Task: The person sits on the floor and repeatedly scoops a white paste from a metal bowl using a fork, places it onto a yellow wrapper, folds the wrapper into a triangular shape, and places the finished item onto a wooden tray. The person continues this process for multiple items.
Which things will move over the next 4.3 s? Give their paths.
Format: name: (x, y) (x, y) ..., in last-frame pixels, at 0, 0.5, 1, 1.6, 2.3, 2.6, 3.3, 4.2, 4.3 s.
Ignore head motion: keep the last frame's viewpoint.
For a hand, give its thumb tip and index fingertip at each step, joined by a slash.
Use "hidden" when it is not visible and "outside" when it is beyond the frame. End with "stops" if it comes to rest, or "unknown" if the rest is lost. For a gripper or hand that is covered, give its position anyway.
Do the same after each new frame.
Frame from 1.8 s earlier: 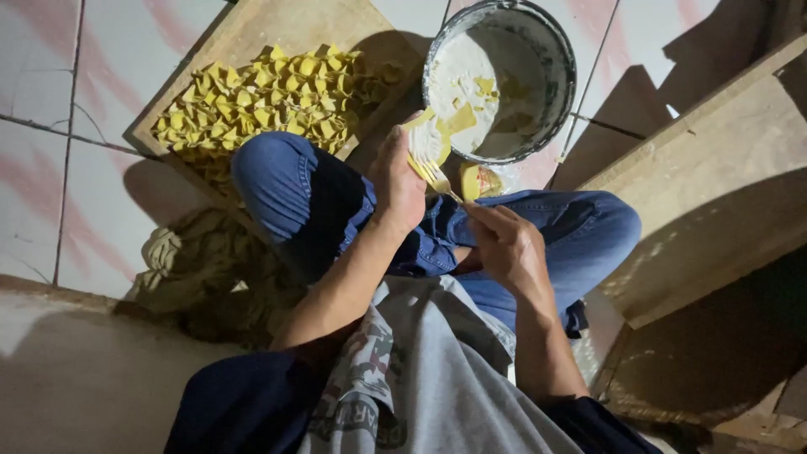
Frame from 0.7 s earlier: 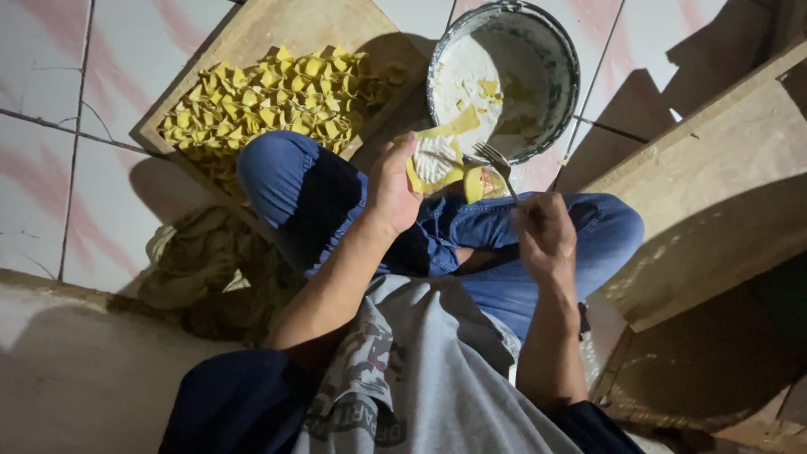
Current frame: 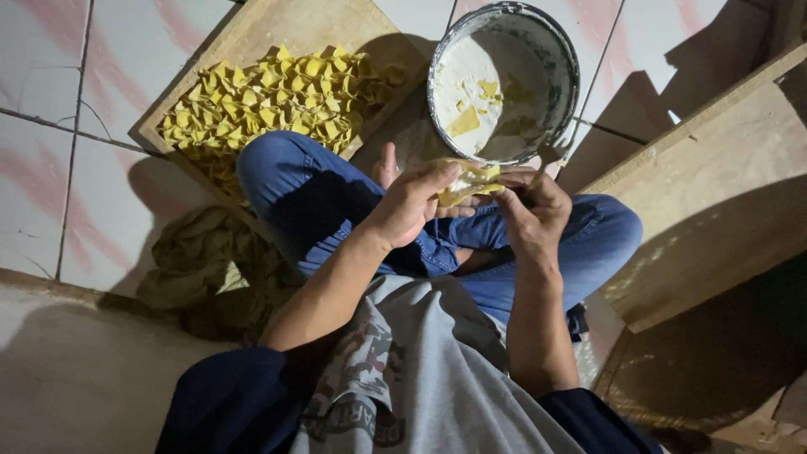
metal fork: (545, 161) (563, 179) (538, 186) (532, 177) (516, 166) (535, 164) (509, 163) (530, 180) (529, 182)
yellow dumpling wrapper: (468, 182) (490, 188) (487, 193) (480, 197) (473, 202) (471, 184) (474, 184) (306, 32) (300, 28)
left hand: (462, 161)/(474, 164) (472, 199)/(473, 176) (476, 200)/(474, 192) (479, 196)/(469, 199) (472, 201)/(469, 201) (462, 189)/(462, 180) (460, 195)/(478, 190) (305, 21)/(306, 8) (295, 23)/(298, 10)
right hand: (489, 189)/(498, 179) (509, 199)/(517, 185) (493, 202)/(500, 193) (484, 201)/(505, 176) (472, 206)/(497, 171) (496, 196)/(506, 197) (481, 197)/(478, 188) (508, 205)/(505, 190) (507, 210)/(506, 195)

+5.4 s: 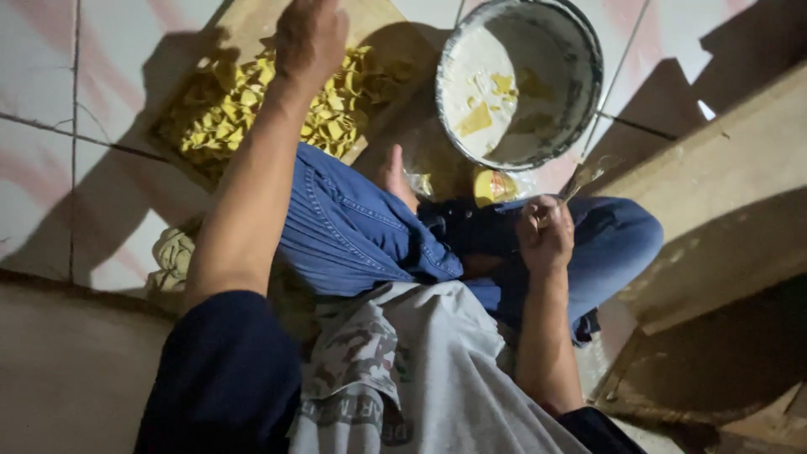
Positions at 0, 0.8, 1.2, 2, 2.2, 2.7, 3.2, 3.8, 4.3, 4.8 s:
metal fork: (574, 189) (581, 189) (565, 184) (517, 149) (499, 131) (482, 110) (479, 104) (490, 147) (472, 169) (475, 188)
yellow dumpling wrapper: hidden (484, 193) (472, 194) (450, 197) (443, 195) (434, 189) (429, 174) (427, 147) (432, 140) (448, 156)
left hand: (337, 14)/outside (475, 186)/(484, 192) (444, 167)/(458, 176) (452, 189)/(433, 160) (453, 199)/(447, 205) (429, 176)/(399, 151) (431, 152)/(430, 151) (412, 124)/(420, 126) (402, 115)/(423, 115) (425, 136)/(425, 146)
right hand: (552, 206)/(538, 206) (558, 211)/(542, 203) (549, 209)/(531, 197) (534, 179)/(527, 175) (515, 152)/(511, 149) (483, 118)/(477, 113) (491, 120)/(489, 115) (504, 164)/(498, 165) (495, 201)/(492, 187) (499, 212)/(490, 202)

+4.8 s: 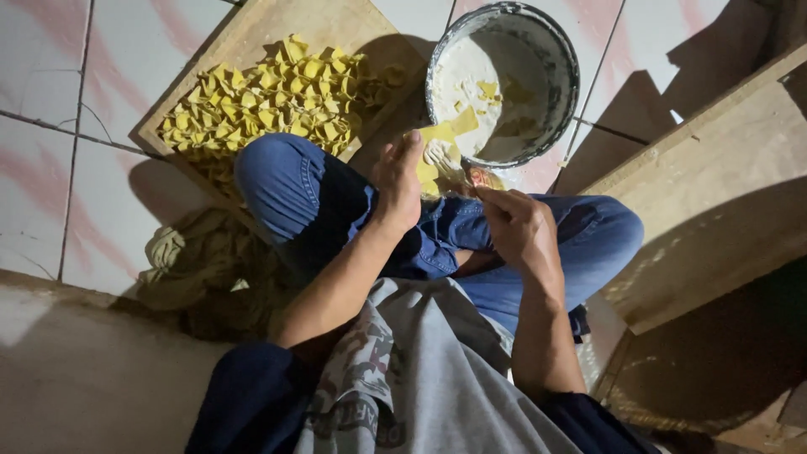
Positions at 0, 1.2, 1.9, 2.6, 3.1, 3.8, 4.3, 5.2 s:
metal fork: (462, 180) (474, 79) (451, 167) (463, 186) (487, 182) (482, 180) (496, 177) (455, 189)
yellow dumpling wrapper: (436, 151) (418, 151) (430, 144) (442, 150) (429, 143) (444, 161) (444, 172) (428, 136)
left hand: (415, 130)/(415, 143) (404, 129)/(409, 135) (404, 121)/(426, 120) (426, 123)/(432, 131) (412, 119)/(421, 120) (449, 136)/(444, 143) (447, 160)/(448, 164) (409, 115)/(421, 135)
right hand: (485, 202)/(476, 193) (495, 98)/(487, 88) (473, 189)/(469, 182) (490, 205)/(479, 197) (517, 206)/(507, 203) (530, 202)/(515, 196) (542, 183)/(530, 183) (485, 214)/(475, 202)

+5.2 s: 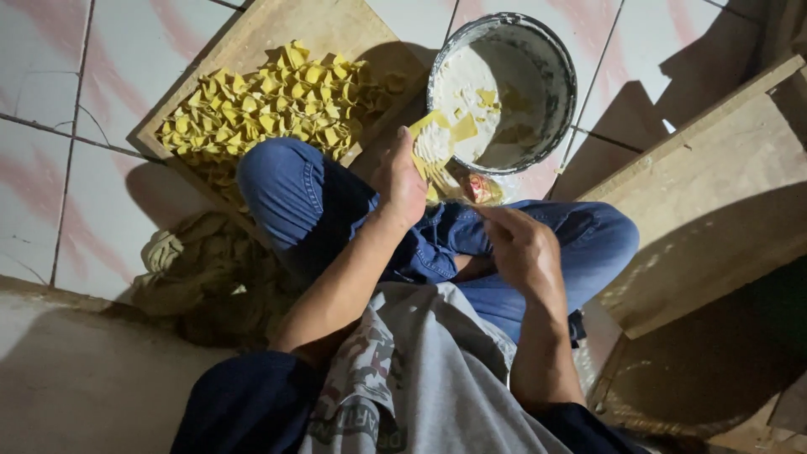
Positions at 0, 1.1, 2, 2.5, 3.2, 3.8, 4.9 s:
metal fork: (456, 195) (444, 194) (591, 213) (576, 197) (541, 181) (521, 172) (519, 179)
yellow dumpling wrapper: (431, 143) (452, 169) (483, 188) (491, 198) (479, 200) (484, 187) (331, 32)
left hand: (413, 122)/(423, 142) (431, 146)/(401, 144) (467, 199)/(469, 182) (486, 203)/(489, 196) (470, 199)/(468, 198) (471, 192)/(470, 184) (327, 22)/(332, 21)
right hand: (486, 220)/(477, 209) (481, 201)/(494, 184) (511, 211)/(522, 197) (501, 207)/(513, 195) (482, 205)/(502, 178) (493, 196)/(487, 191) (496, 205)/(492, 196)

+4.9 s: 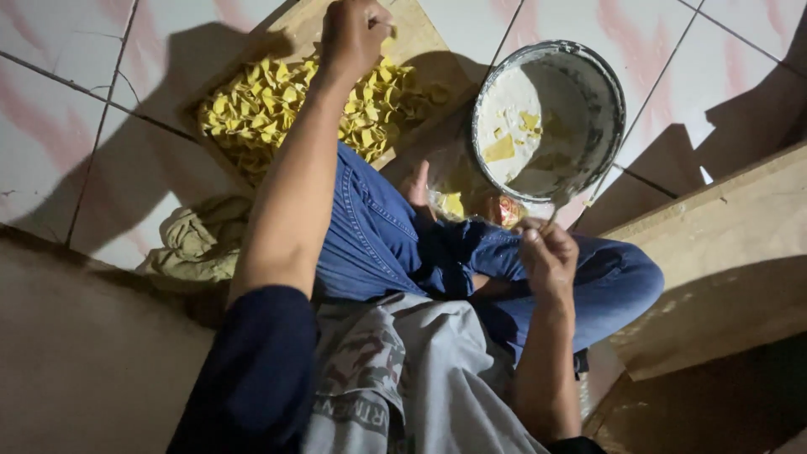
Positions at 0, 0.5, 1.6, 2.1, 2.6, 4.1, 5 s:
metal fork: (556, 211) (495, 214) (522, 224) (575, 233) (571, 227) (561, 218) (524, 189)
yellow dumpling wrapper: (388, 34) (380, 56) hidden hidden hidden hidden hidden
yellow dumpling wrapper: (451, 204) (451, 204) (451, 204) (451, 204) (462, 209) (471, 202) (496, 210)
left hand: (386, 24)/(391, 24) (364, 60)/(374, 59) (436, 114)/(435, 115) (445, 164)/(449, 161) (436, 174)/(447, 187) (465, 195)/(453, 190) (511, 225)/(479, 233)
right hand: (528, 233)/(525, 223) (480, 235)/(472, 224) (505, 245)/(496, 242) (554, 242)/(544, 239) (552, 242)/(541, 231) (540, 239)/(533, 228) (498, 214)/(497, 224)

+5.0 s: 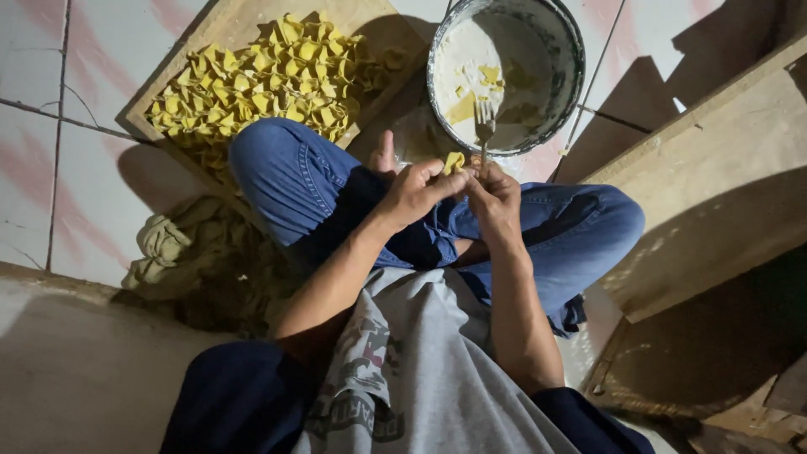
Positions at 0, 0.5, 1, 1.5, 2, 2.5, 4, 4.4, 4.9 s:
metal fork: (484, 141) (500, 149) (478, 151) (498, 146) (514, 148) (520, 149) (521, 161) (523, 151) (553, 151)
yellow dumpling wrapper: (453, 164) (442, 170) (442, 164) (464, 164) (457, 174) (461, 174) (472, 180) (475, 175) (473, 166)
left hand: (471, 178)/(442, 192) (437, 176)/(437, 170) (444, 170)/(438, 143) (465, 183)/(457, 164) (452, 167)/(452, 165) (449, 166)/(441, 153) (466, 172)/(466, 173) (461, 173)/(464, 171) (438, 149)/(436, 145)
right hand: (461, 172)/(462, 182) (478, 168)/(473, 167) (443, 195)/(453, 177) (470, 179)/(471, 177) (481, 173)/(477, 166) (483, 180)/(485, 185) (487, 193)/(484, 197) (491, 171)/(487, 180) (514, 168)/(509, 180)

